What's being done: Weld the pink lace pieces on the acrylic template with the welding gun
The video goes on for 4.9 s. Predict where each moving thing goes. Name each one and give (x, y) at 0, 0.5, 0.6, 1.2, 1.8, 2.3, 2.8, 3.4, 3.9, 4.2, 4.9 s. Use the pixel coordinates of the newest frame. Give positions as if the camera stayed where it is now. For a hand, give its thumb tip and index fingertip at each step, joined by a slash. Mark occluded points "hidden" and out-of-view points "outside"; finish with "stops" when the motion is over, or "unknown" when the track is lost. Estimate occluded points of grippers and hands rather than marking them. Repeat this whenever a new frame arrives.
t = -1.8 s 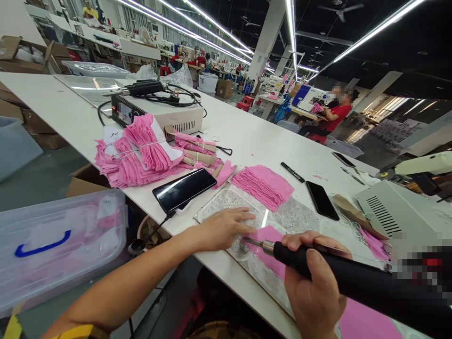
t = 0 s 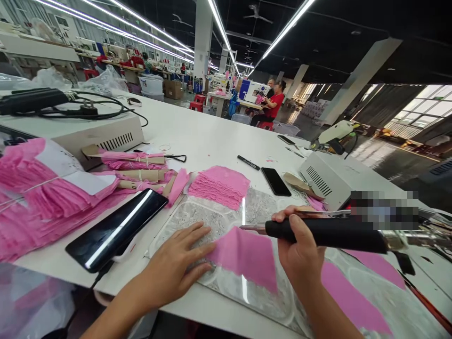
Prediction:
black welding gun: (328, 233) (345, 241) (366, 251) (381, 254) (397, 261) (392, 254) (385, 251) (336, 232) (309, 220) (308, 220) (302, 224)
left hand: (206, 262)/(217, 246) (204, 257)/(215, 245) (204, 253)/(216, 245) (232, 248)/(247, 241) (266, 264)/(272, 254) (276, 277)/(280, 264) (282, 281)/(282, 266) (210, 270)/(222, 249) (207, 272)/(219, 254) (207, 271)/(219, 254) (201, 276)/(219, 260)
right hand: (292, 215)/(298, 213) (305, 222)/(314, 219) (323, 228)/(332, 225) (335, 233)/(343, 230) (354, 238)/(365, 235) (344, 231)/(352, 231) (338, 230)/(345, 232) (305, 214)/(308, 212) (279, 208)/(284, 207) (277, 208)/(283, 209) (271, 214)/(279, 215)

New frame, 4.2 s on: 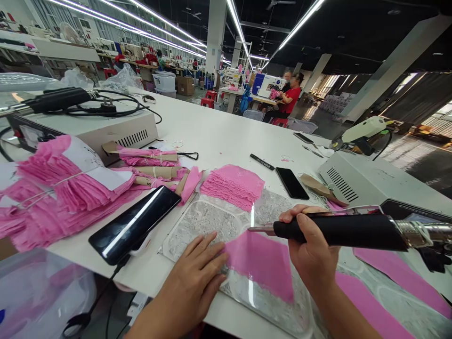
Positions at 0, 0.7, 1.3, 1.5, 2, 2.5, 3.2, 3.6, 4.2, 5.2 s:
black welding gun: (338, 231) (331, 235) (326, 241) (333, 240) (372, 241) (359, 236) (387, 245) (397, 247) (449, 279) outside
left hand: (220, 273)/(232, 256) (214, 278)/(233, 263) (212, 279)/(230, 268) (211, 279)/(230, 266) (212, 278)/(232, 264) stops
right hand: (300, 214)/(306, 216) (293, 221)/(301, 222) (287, 225)/(295, 227) (295, 224)/(303, 223) (326, 221)/(334, 221) (315, 218)/(321, 223) (339, 224)/(346, 226) (347, 227)/(354, 228) (382, 252)/(388, 252) (396, 271)/(399, 268)

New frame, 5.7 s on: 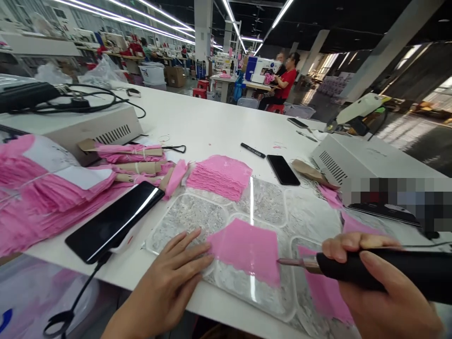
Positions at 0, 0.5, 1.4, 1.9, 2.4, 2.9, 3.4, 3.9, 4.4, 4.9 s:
black welding gun: (395, 271) (436, 268) outside outside outside outside outside outside outside outside
left hand: (193, 272)/(213, 257) (191, 269)/(209, 251) (323, 292)/(334, 284) (321, 293)/(332, 279) (320, 292)/(330, 279) (332, 322)/(342, 308) (327, 324)/(340, 308) (332, 324)/(348, 312) (332, 314)/(337, 294) (336, 315)/(333, 285)

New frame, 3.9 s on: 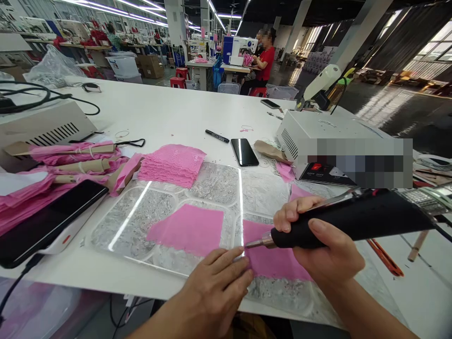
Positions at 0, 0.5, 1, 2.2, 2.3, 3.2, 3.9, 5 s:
black welding gun: (346, 219) (392, 213) (364, 209) (387, 212) (386, 212) (418, 217) (446, 233) outside
left hand: (244, 286)/(259, 274) (248, 278)/(257, 260) (253, 278)/(257, 254) (249, 276)/(259, 256) (249, 277)/(259, 256) (245, 274)/(256, 256) (246, 278)/(257, 261) (247, 283)/(260, 265)
right hand: (312, 221)/(303, 214) (348, 206)/(345, 202) (325, 203)/(323, 200) (346, 203)/(344, 201) (343, 203)/(342, 202) (374, 207)/(372, 205) (388, 219)/(385, 218) outside/(451, 250)

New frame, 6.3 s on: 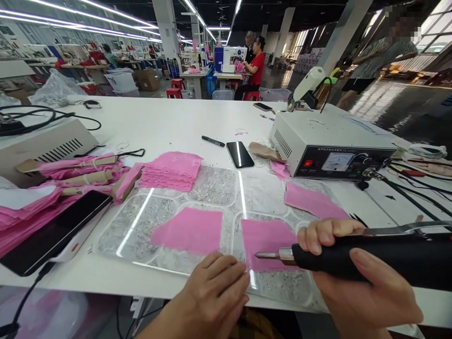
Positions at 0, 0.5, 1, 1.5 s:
black welding gun: (378, 259) (343, 246) (330, 243) (336, 243)
left hand: (244, 294)/(255, 281) (248, 300)/(255, 281) stops
right hand: (357, 246)/(341, 239) (322, 234)/(315, 227) (312, 229)/(313, 232) (320, 233)/(318, 231)

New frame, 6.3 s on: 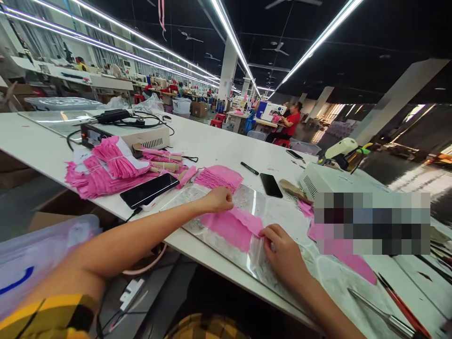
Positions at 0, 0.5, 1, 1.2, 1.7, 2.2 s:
pink lace piece: (246, 220) (234, 222) (230, 224) (230, 224) (228, 222) (230, 225)
left hand: (228, 205)/(229, 208) (212, 210)/(213, 213) (205, 213)/(205, 214) (204, 222)/(209, 217) (204, 225)/(209, 219) (207, 218)/(207, 222)
right hand: (268, 238)/(259, 236) (259, 243)/(248, 238) (253, 245)/(243, 243) (250, 247)/(245, 241) (246, 247)/(240, 247) (248, 242)/(245, 249)

